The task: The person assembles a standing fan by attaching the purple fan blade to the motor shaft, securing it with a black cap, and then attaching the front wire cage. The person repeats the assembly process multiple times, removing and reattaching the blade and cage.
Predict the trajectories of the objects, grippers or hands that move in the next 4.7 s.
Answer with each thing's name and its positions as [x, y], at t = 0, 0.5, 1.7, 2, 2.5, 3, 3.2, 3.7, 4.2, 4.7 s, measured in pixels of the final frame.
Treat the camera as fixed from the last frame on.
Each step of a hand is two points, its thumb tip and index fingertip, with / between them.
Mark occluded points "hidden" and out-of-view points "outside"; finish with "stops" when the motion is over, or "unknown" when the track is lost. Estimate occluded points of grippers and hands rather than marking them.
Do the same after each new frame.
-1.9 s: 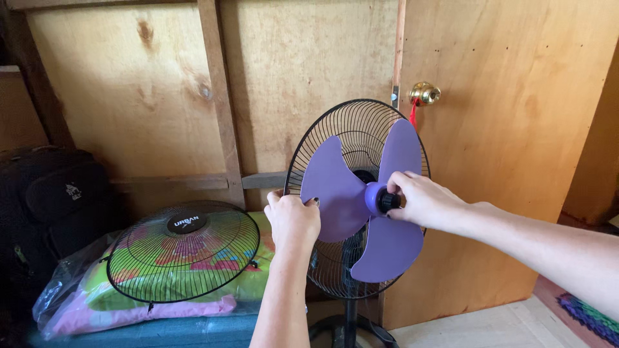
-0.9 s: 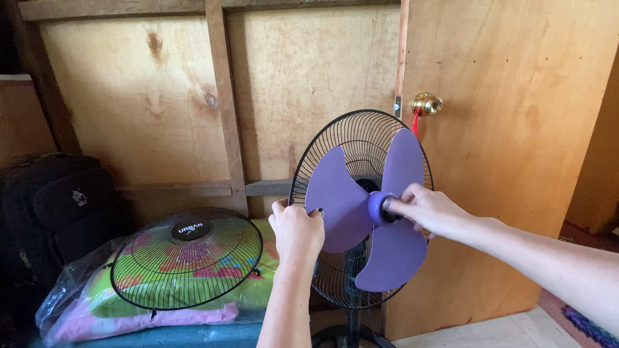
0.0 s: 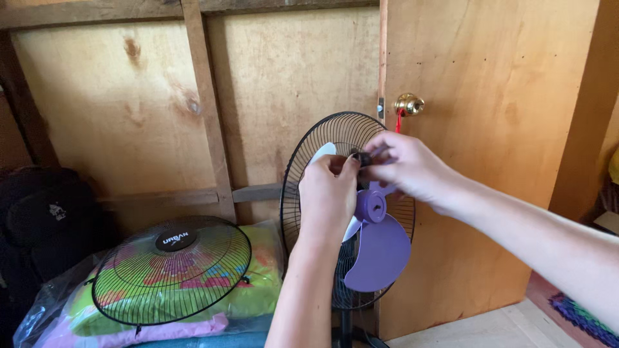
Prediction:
black blade cap: [360, 161] [347, 158] [351, 161] [341, 156] [248, 135] [193, 194] [184, 209] [175, 226] [166, 242] [166, 242]
left hand: [353, 154]/[347, 161] [327, 156]/[335, 151] [326, 163]/[338, 146] [323, 155]/[330, 152] [235, 138]/[240, 135] [187, 200]/[190, 199] [182, 215]/[182, 215] [174, 228]/[175, 233] [189, 179]/[190, 176] [292, 141]/[285, 140]
right hand: [364, 172]/[364, 157] [369, 153]/[356, 146] [369, 152]/[360, 148] [352, 161]/[347, 138] [275, 158]/[279, 139] [189, 200]/[208, 180] [183, 216]/[202, 196] [186, 220]/[202, 204] [183, 183]/[194, 155] [362, 167]/[370, 149]

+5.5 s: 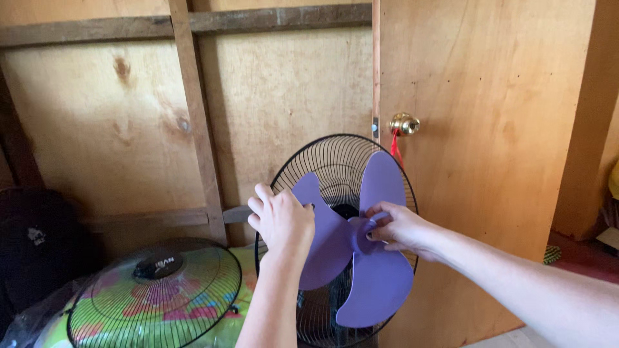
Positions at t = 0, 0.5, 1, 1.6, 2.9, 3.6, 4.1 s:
purple three-blade fan propeller: [363, 235] [362, 239] [364, 237] [370, 239] [376, 248] [383, 256] [415, 251]
left hand: [311, 207]/[290, 204] [304, 207]/[291, 213] [298, 198]/[289, 198] [286, 213]/[274, 186] [296, 201]/[297, 169] [287, 192]/[294, 177] [275, 191]/[277, 194]
right hand: [370, 237]/[365, 219] [374, 240]/[367, 224] [376, 236]/[373, 222] [366, 248]/[383, 225] [370, 266]/[384, 222] [381, 268]/[388, 228] [404, 260]/[422, 229]

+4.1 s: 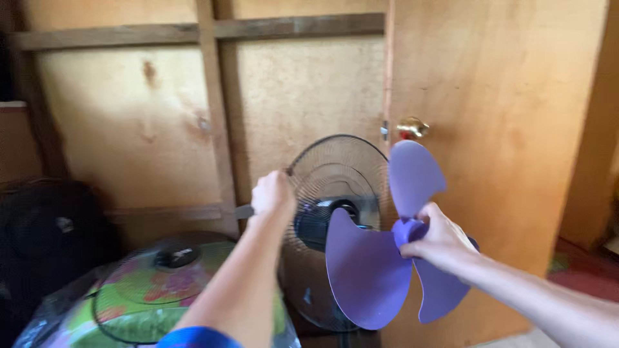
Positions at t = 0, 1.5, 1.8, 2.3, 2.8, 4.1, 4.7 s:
purple three-blade fan propeller: [406, 234] [345, 141] [391, 104] [383, 102] [354, 127] [321, 124] [319, 158]
left hand: [283, 184]/[285, 187] [217, 143]/[247, 159] [272, 137]/[295, 147] [271, 127]/[276, 118] [236, 133]/[253, 124] [224, 182]/[229, 167] [219, 203]/[226, 191]
right hand: [401, 250]/[419, 222] [420, 142]/[411, 130] [469, 80]/[468, 67] [484, 84]/[482, 48] [456, 95]/[459, 84] [427, 158]/[418, 150] [416, 195]/[407, 187]

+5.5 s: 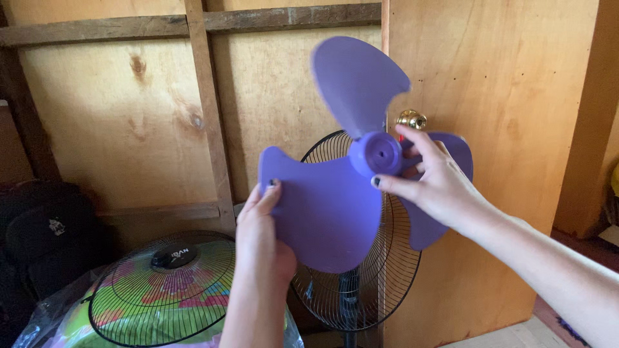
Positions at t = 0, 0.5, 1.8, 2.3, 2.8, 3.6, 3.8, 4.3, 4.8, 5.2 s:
purple three-blade fan propeller: [377, 157] [400, 226] [380, 218] [374, 218] stops
black blade cap: [161, 259] [161, 259] [161, 259] [161, 259] [161, 259] [161, 259] [161, 259] [167, 238] [175, 209] [182, 180]
left hand: [275, 181]/[283, 168] [333, 178]/[321, 168] [287, 213]/[293, 173] [287, 217]/[290, 178] [293, 215]/[295, 181] [219, 220]/[227, 209] [201, 233]/[207, 225] [187, 248]/[179, 241] [167, 241]/[173, 236] [174, 171]/[188, 182]
right hand: [380, 185]/[399, 130] [401, 231]/[409, 214] [375, 233]/[383, 207] [365, 232]/[374, 207] [363, 235]/[383, 198] [245, 194]/[251, 155] [220, 202]/[224, 166] [190, 227]/[195, 197] [185, 226]/[191, 201] [198, 185]/[199, 161]

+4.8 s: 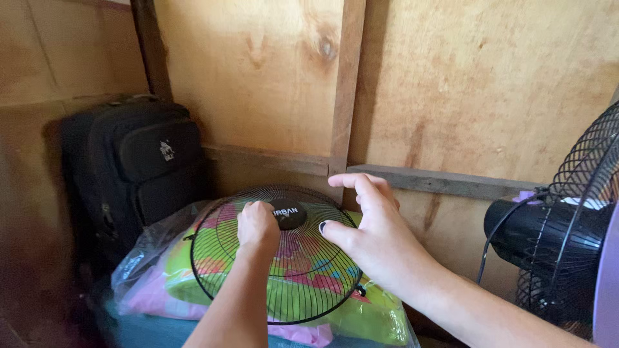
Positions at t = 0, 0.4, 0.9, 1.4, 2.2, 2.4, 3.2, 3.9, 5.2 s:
black blade cap: [295, 183] [328, 144] hidden hidden hidden hidden outside outside outside
left hand: [267, 215]/[272, 209] [313, 127]/[326, 147] outside unknown
right hand: [325, 228]/[333, 182] [400, 172]/[392, 118] unknown

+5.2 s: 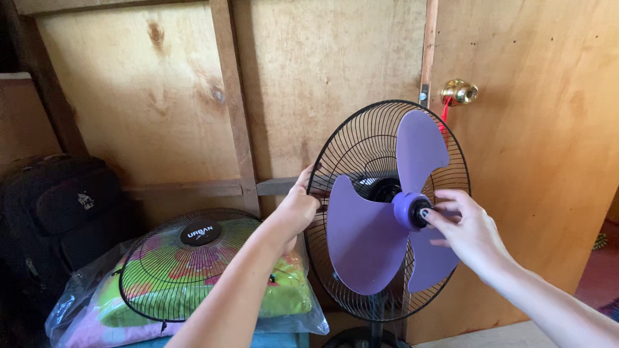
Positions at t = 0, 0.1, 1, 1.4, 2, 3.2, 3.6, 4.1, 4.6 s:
left hand: [318, 207]/[317, 165] [318, 206]/[319, 166] [311, 207]/[309, 173] [313, 205]/[316, 175] [311, 209]/[314, 177] [331, 180]/[321, 181] [355, 171]/[340, 172] [329, 150]/[323, 173] [208, 161]/[199, 162]
right hand: [428, 213]/[430, 200] [428, 213]/[434, 208] [426, 211]/[441, 199] [417, 225]/[420, 203] [427, 213]/[438, 201] [420, 226]/[429, 214] [422, 219]/[436, 219] [425, 205]/[446, 189] [291, 163]/[298, 145]

